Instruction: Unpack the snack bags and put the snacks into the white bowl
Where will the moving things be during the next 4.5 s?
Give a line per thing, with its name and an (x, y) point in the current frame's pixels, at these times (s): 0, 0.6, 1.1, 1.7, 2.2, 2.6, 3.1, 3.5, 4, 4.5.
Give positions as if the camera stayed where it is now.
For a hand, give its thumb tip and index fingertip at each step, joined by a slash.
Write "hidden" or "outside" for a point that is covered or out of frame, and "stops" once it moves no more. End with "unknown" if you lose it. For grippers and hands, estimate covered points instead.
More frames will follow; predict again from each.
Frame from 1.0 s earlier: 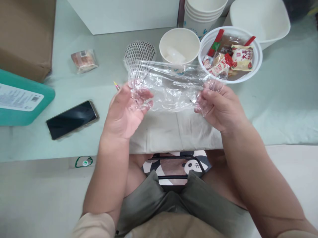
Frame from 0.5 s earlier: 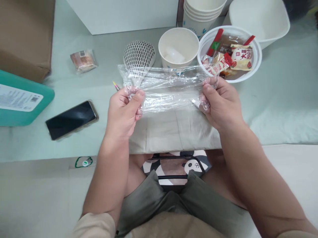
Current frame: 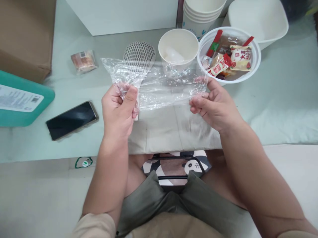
clear plastic wrap sheet: (160, 85) (155, 86) (155, 85) (157, 89) (156, 91) (157, 90) (148, 98) (151, 102) (160, 96) (168, 98)
left hand: (141, 85)/(132, 94) (130, 80)/(126, 93) (135, 78)/(128, 93) (139, 78)/(131, 94) (135, 78)/(129, 93) (130, 79)/(125, 94) (128, 83)/(122, 95) (139, 97)/(136, 104) (139, 85)/(136, 97) (149, 95)/(150, 97)
right hand: (186, 101)/(193, 84) (188, 105)/(191, 88) (185, 108)/(200, 72) (184, 100)/(185, 94) (194, 92)/(193, 93) (203, 92)/(204, 103) (189, 88)/(186, 93) (185, 100)/(187, 105) (183, 101)/(183, 100) (189, 99)/(184, 93)

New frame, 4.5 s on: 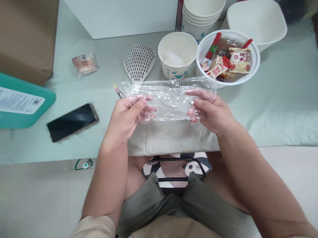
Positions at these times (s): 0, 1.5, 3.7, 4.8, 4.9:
clear plastic wrap sheet: (168, 100) (162, 102) (164, 109) (180, 111) (179, 111)
left hand: (149, 97)/(150, 100) (143, 102)/(132, 87) (143, 102)/(134, 76) (172, 127)/(172, 135) (169, 129)/(171, 137)
right hand: (189, 101)/(184, 95) (185, 109)/(193, 95) (170, 131)/(162, 141) (190, 97)/(170, 95) (186, 105)/(168, 94)

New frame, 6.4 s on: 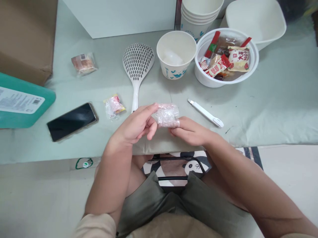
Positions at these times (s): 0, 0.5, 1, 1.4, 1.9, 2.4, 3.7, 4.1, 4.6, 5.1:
clear plastic wrap sheet: (167, 116) (175, 114) (174, 112) (171, 116) (173, 117) (172, 115) (168, 113) (171, 113) (170, 110) (171, 111)
left hand: (162, 103)/(156, 126) (172, 116)/(175, 121) (168, 126)/(165, 135) (175, 122)/(162, 136) (178, 123)/(179, 116) (177, 119)/(176, 122) (175, 117)/(173, 105) (177, 116)/(172, 111) (173, 108)/(167, 109) (176, 110)/(169, 109)
right hand: (172, 131)/(176, 136) (173, 128)/(156, 120) (180, 126)/(163, 106) (175, 129)/(176, 133) (176, 132)/(176, 133) (175, 113)/(172, 128) (172, 115)/(171, 111) (173, 111)/(170, 113) (178, 105)/(178, 107) (176, 110)/(177, 107)

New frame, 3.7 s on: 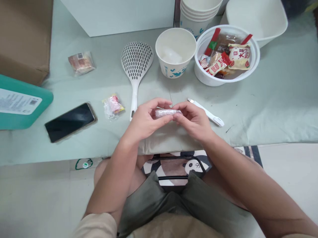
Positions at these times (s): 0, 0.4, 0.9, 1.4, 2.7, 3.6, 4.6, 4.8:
clear plastic wrap sheet: (167, 113) (170, 113) (170, 110) (170, 111) (176, 100) (180, 57) stops
red, pink and yellow snack packet: (113, 106) (113, 106) (113, 106) (113, 106) (113, 106) (113, 106) (122, 102) (136, 104)
clear plastic wrap sheet: (111, 110) (111, 110) (111, 110) (111, 110) (111, 110) (111, 110) (123, 103) (136, 106)
left hand: (175, 117)/(173, 104) (177, 115)/(172, 111) (173, 107)/(167, 108) (176, 109)/(169, 108) (178, 93)/(171, 102) (161, 46)/(152, 61) (128, 109)/(125, 93) (145, 108)/(142, 93)
right hand: (172, 115)/(171, 111) (173, 111)/(170, 113) (178, 104)/(178, 106) (175, 109)/(176, 106) (170, 103)/(175, 107) (173, 102)/(174, 105) (141, 124)/(140, 130) (155, 124)/(153, 131)

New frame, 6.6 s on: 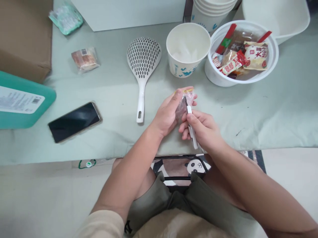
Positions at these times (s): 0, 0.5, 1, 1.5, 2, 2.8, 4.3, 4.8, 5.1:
red, pink and yellow snack packet: (184, 103) (177, 97) (153, 86) (172, 93) (184, 103) (183, 107) (184, 113) (183, 110) (185, 111)
clear plastic wrap sheet: (184, 106) (177, 100) (155, 89) (173, 96) (186, 107) (202, 100) (202, 97) (197, 88) (194, 92)
white utility knife: (191, 124) (187, 128) (190, 113) (205, 107) (213, 112) stops
left hand: (178, 81)/(192, 89) (164, 77)/(182, 79) (137, 68)/(158, 66) (169, 82)/(175, 74) (186, 93)/(188, 88) (186, 103)/(187, 100) (184, 105)/(193, 106) (182, 99)/(191, 102) (189, 98)/(194, 99)
right hand: (184, 111)/(182, 122) (175, 118)/(178, 128) (185, 117)/(183, 118) (193, 110)/(195, 102) (194, 110)/(195, 112) (228, 92)/(226, 93) (206, 102)/(221, 86) (213, 103)/(213, 105) (188, 111)/(189, 112)

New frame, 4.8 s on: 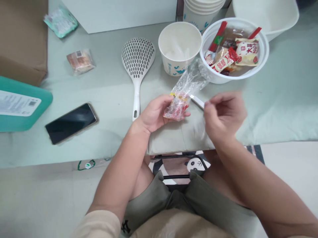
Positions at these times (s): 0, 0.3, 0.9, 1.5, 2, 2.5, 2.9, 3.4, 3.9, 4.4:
red, pink and yellow snack packet: (176, 107) (177, 108) (163, 98) (163, 99) (161, 97) (162, 100) (171, 107) (161, 100) (165, 101) (178, 107)
clear plastic wrap sheet: (188, 85) (185, 89) (162, 91) (164, 93) (162, 93) (170, 105) (178, 109) (180, 102) (184, 102) (191, 107)
left hand: (175, 97)/(185, 100) (182, 95)/(187, 96) (160, 82)/(167, 81) (156, 80)/(166, 81) (156, 79)/(161, 78) (173, 91)/(166, 86) (187, 108)/(178, 92) (172, 100)/(166, 84) (174, 91)/(167, 83) (182, 100)/(179, 90)
right hand: (205, 100)/(206, 102) (182, 109)/(182, 109) (176, 123)/(176, 127) (174, 123)/(179, 121) (177, 118)/(179, 122) (188, 109)/(193, 101) (187, 105)/(191, 104) (202, 97)/(205, 94) (222, 89)/(225, 92) (193, 108)/(195, 105)

